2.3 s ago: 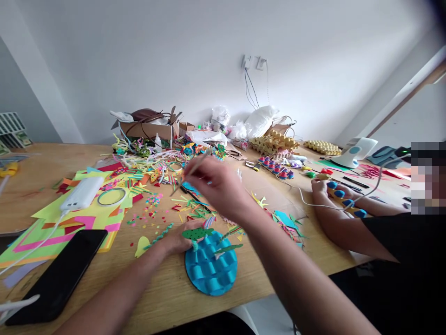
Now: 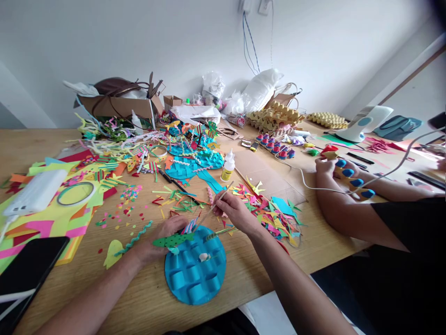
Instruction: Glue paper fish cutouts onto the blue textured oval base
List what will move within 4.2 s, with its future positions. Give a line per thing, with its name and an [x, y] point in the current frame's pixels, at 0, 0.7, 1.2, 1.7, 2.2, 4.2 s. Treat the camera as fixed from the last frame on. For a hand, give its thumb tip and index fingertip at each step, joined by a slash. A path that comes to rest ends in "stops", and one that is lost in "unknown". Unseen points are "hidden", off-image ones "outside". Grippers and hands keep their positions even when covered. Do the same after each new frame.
thin wooden skewer: [215, 204] [216, 205] [220, 205] [226, 204] [232, 210] [233, 212]
left hand: [192, 236]/[195, 231] [192, 236]/[196, 229] [192, 237]/[197, 220] [191, 237]/[195, 224] [190, 237]/[195, 227] [192, 236]/[194, 233]
right hand: [214, 200]/[217, 206] [217, 201]/[217, 206] [224, 199]/[223, 204] [233, 197]/[232, 202] [242, 203]/[241, 206] [252, 209]/[250, 209]

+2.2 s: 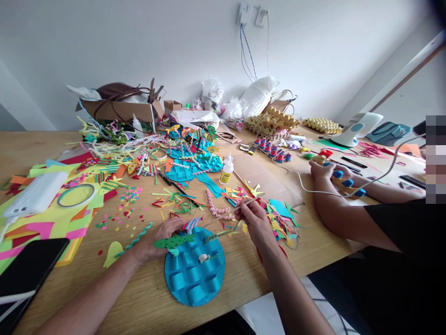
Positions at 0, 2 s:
right hand: [241, 204]/[240, 207] [250, 211]/[248, 210]

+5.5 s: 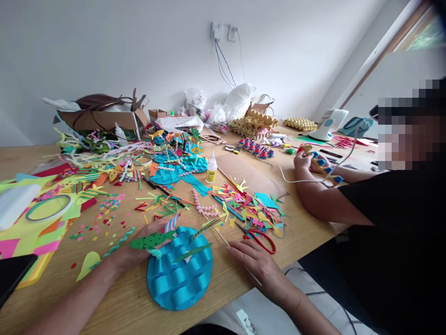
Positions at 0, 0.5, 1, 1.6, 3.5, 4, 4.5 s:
thin wooden skewer: [228, 245] [228, 256] stops
yellow, green and red striped paper fish: [207, 226] [207, 226] [207, 226] hidden [191, 223] [198, 222] hidden
right hand: [242, 259]/[223, 247] [228, 258]/[213, 250] [208, 206]/[198, 203] [175, 226]/[175, 225] [197, 226]/[197, 224] [192, 239]/[192, 231] unknown

